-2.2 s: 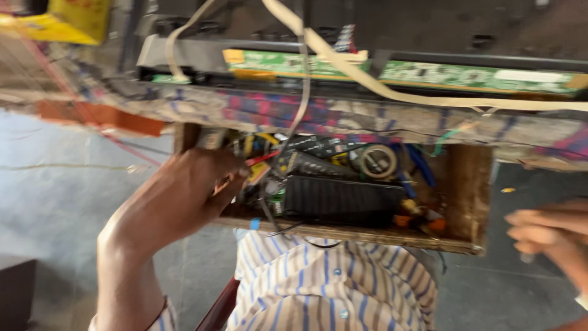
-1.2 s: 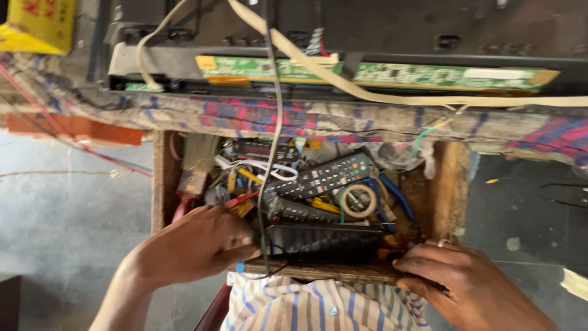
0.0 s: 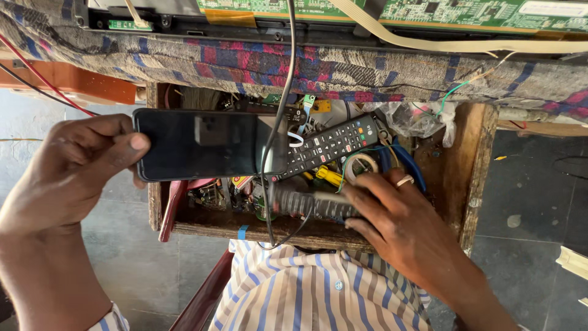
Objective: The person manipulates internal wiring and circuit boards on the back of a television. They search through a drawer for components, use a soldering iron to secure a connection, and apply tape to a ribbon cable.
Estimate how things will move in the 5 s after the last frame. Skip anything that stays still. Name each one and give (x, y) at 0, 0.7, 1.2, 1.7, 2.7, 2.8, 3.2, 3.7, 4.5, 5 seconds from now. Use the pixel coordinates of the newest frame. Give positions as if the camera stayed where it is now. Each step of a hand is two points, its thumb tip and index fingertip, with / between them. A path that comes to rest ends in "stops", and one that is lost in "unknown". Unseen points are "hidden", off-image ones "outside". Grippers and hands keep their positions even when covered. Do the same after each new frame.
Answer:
black smartphone: (211, 145) (219, 149) (238, 169) (240, 172) (247, 181) stops
dark grey remote control: (322, 205) (356, 179) (351, 211) stops
grey pen-shaped probe: hidden (378, 166) (366, 172) (355, 179) hidden hidden hidden hidden hidden hidden
orange-handled cutter: (422, 207) (422, 207) (426, 215) hidden hidden hidden outside outside outside outside
thin green wire: (448, 96) (448, 96) (448, 96) hidden hidden hidden (502, 116) (509, 114) (503, 114) (499, 113)
left hand: (144, 141)/(146, 161) (159, 142)/(161, 156) (193, 163)/(188, 172) unknown
right hand: (353, 228)/(348, 194) (396, 174)/(398, 150) (409, 242)/(407, 228) (371, 252)/(381, 245) (404, 281)/(403, 275) (406, 285)/(401, 278) (519, 189)/(486, 159) (536, 127)/(554, 101) (512, 124)/(534, 96) (513, 124)/(542, 104)

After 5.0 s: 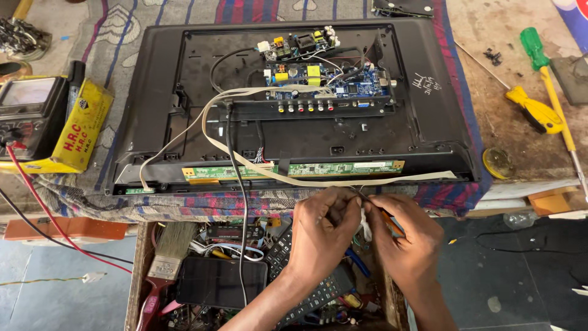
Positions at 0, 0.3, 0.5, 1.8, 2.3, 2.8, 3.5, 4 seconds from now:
orange-handled cutter: (390, 222) (387, 219) (388, 219) (390, 227) (394, 227) (391, 227) (388, 227) (386, 239)
right hand: (372, 206)/(376, 194) (370, 206)/(374, 196) (371, 206)/(374, 194) (371, 208)/(373, 197) (375, 209)/(377, 198) (370, 209)/(373, 200) (369, 209)/(372, 198) (380, 220)/(375, 204)

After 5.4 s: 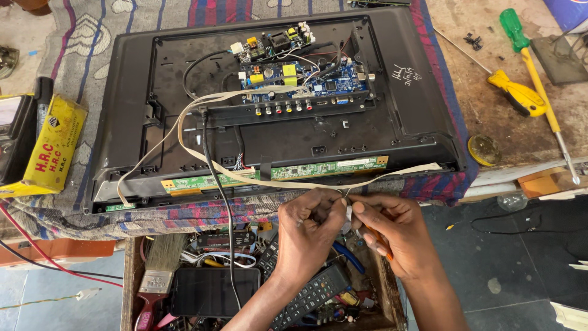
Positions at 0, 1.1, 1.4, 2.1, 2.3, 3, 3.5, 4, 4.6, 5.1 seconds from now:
orange-handled cutter: (377, 239) (361, 255) (353, 248) (347, 254) stops
thin green wire: (345, 201) (330, 238) (332, 229) hidden hidden hidden hidden hidden hidden hidden
beige ribbon cable: (283, 185) (283, 185) (283, 185) (281, 187) (280, 187) (283, 182) (294, 184) (260, 187) (256, 183) (255, 184)
small round flux tin: (483, 150) (483, 150) (483, 150) (483, 150) (483, 150) (508, 165) (423, 217) (350, 221) (357, 213) (359, 212)
left hand: (339, 203)/(343, 202) (327, 231)/(324, 227) (326, 228)/(324, 222) (331, 199)/(333, 179) (330, 201)/(337, 180) (362, 193)/(373, 171) (373, 184)/(372, 185) (369, 191)/(387, 177) (349, 201)/(381, 186) (351, 203)/(376, 191)
right hand: (363, 208)/(353, 199) (341, 247)/(337, 235) (350, 217)/(351, 207) (355, 197)/(355, 185) (398, 185)/(402, 177) (494, 168)/(533, 152) (412, 231)/(450, 208) (355, 244)/(371, 204) (362, 234)/(381, 199) (364, 233)/(383, 209)

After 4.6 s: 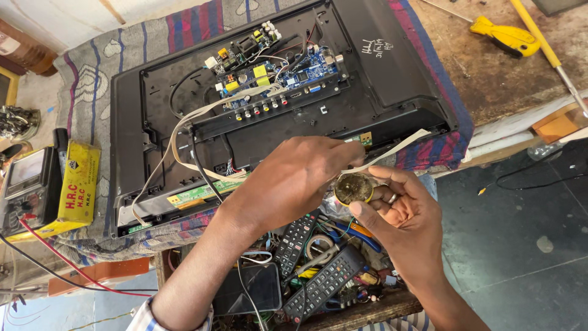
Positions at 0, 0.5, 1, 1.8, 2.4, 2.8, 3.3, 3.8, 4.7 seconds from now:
small round flux tin: (353, 188) (355, 187) (355, 187) (506, 94) (488, 95) stops
left hand: (329, 178)/(354, 156) (331, 180)/(351, 162) (331, 178)/(350, 162) (330, 185)/(334, 166) (321, 175)/(319, 163) (320, 170)/(321, 161) (327, 169)/(327, 160) (332, 165)/(331, 157) (337, 160)/(334, 156)
right hand: (357, 207)/(369, 170) (359, 207)/(373, 179) (359, 206)/(373, 178) (498, 108)/(528, 94) (342, 171)/(340, 161) (337, 170)/(336, 161) (342, 172)/(346, 163) (344, 169)/(351, 159) (347, 166)/(351, 158)

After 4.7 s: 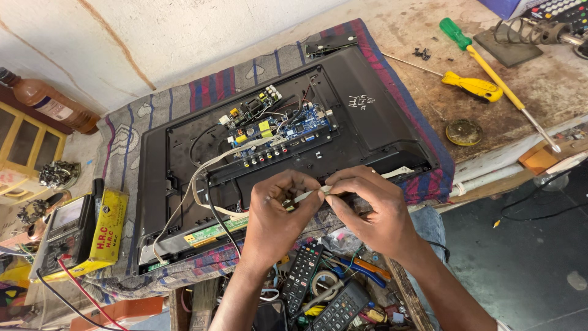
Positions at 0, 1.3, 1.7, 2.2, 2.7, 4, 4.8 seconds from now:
beige ribbon cable: (245, 214) (246, 213) (248, 214) (245, 216) (244, 217) (244, 216) (232, 213)
left hand: (321, 194)/(318, 192) (321, 196)/(315, 190) (322, 197)/(304, 191) (319, 198)/(298, 191) (319, 197)/(303, 193) (317, 195)/(297, 179) (310, 189)/(291, 169)
right hand: (331, 199)/(332, 193) (331, 203)/(335, 196) (330, 203)/(336, 197) (332, 206)/(333, 197) (330, 205)/(329, 198) (331, 203)/(329, 195) (551, 123)/(562, 123)

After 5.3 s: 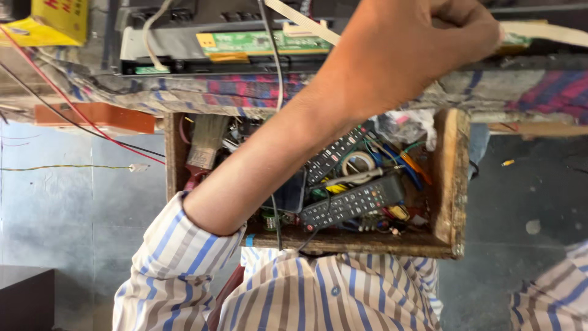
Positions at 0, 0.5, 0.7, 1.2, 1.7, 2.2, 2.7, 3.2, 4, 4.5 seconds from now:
beige ribbon cable: (322, 32) (328, 21) (339, 14) (353, 25) (354, 37) (371, 20) (372, 23) (373, 23) (396, 24) (397, 23)
left hand: (495, 26)/(455, 50) (511, 31)/outside (526, 27)/outside (531, 31)/outside (540, 45)/outside (551, 53)/(576, 24) (534, 51)/(555, 27) (539, 49)/(549, 26) (556, 50)/(568, 33) (553, 57)/(574, 34)

